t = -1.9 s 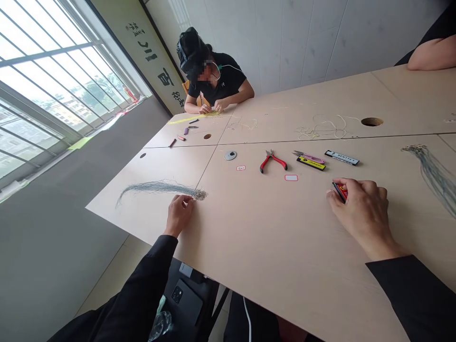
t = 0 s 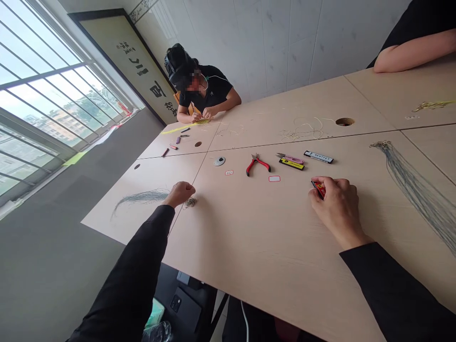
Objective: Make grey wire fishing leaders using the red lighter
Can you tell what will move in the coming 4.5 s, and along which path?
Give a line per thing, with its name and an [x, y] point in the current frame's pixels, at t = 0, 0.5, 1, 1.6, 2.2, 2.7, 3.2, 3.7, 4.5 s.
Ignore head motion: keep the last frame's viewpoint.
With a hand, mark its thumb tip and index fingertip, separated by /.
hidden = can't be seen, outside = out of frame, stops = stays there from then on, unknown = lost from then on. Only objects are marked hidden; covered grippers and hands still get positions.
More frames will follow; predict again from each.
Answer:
red lighter: [318, 188] [322, 184] [319, 181] [313, 186] [309, 187] [309, 187] [310, 187] [312, 185] [303, 190]
grey wire fishing leader: hidden [182, 191] [219, 193] stops
left hand: [194, 192]/[191, 196] [222, 167]/[222, 171] [286, 177]/[282, 175] [291, 185]/[291, 177] [291, 187]/[293, 181] [292, 186]/[292, 180] [295, 186]/[296, 186] [293, 184]/[293, 189] [293, 182]/[295, 188]
right hand: [314, 189]/[313, 180] [320, 187]/[319, 180] [318, 172]/[311, 180] [296, 184]/[296, 191] [295, 185]/[297, 194] [294, 185]/[297, 194] [297, 185]/[299, 194] [307, 178]/[299, 188] [303, 178]/[308, 201]

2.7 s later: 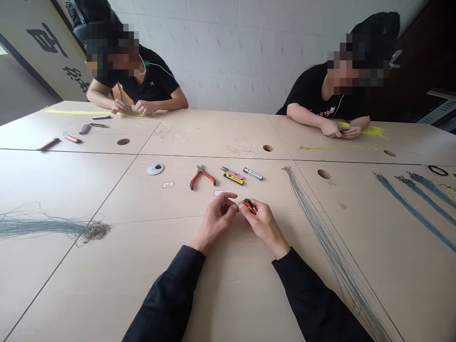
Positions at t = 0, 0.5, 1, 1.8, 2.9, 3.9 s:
left hand: [237, 206]/[237, 198] [240, 205]/[240, 205] [238, 203]/[237, 208] stops
right hand: [239, 204]/[240, 212] [242, 204]/[243, 213] [250, 198]/[242, 206] [247, 198]/[250, 220] [244, 199]/[249, 220] [240, 203]/[242, 208]

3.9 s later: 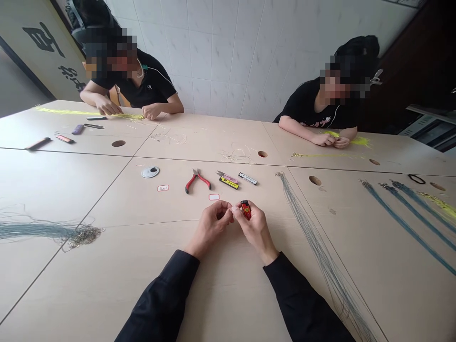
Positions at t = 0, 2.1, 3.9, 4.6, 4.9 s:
red lighter: [246, 210] [387, 156] [251, 198] stops
grey wire fishing leader: [146, 223] [307, 184] hidden hidden hidden
left hand: [234, 208]/[232, 213] [231, 208]/[232, 213] [92, 246]/[97, 236] [94, 245]/[103, 235] [96, 246]/[106, 233]
right hand: [235, 207]/[236, 212] [366, 153]/[370, 162] [249, 197]/[247, 200] stops

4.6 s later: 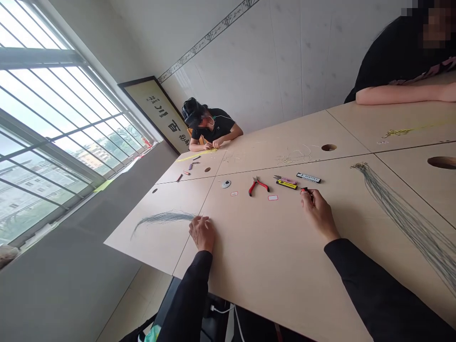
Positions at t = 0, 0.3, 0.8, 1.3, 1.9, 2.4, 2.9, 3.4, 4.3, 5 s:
red lighter: [306, 193] [307, 193] [306, 194] [305, 194] [305, 196] [303, 194] [304, 195] [303, 196] [296, 201] [297, 201]
grey wire fishing leader: hidden hidden hidden hidden hidden [175, 215] [178, 215] [183, 215] [225, 215] [223, 215]
left hand: [206, 223]/[209, 219] [207, 224]/[210, 218] [209, 223]/[211, 216] [213, 222]/[218, 216] [218, 218]/[219, 217] [222, 218]/[222, 221] [220, 215]/[219, 218] [229, 215]/[229, 217] [281, 209]/[282, 209] [281, 207]/[283, 209]
right hand: [302, 192]/[303, 198] [303, 192]/[302, 198] [301, 193]/[301, 199] [301, 194]/[301, 200] [300, 194]/[300, 199] [300, 194]/[300, 201] [299, 194]/[299, 201] [299, 193]/[299, 200] [284, 202]/[296, 211] [286, 202]/[296, 210]

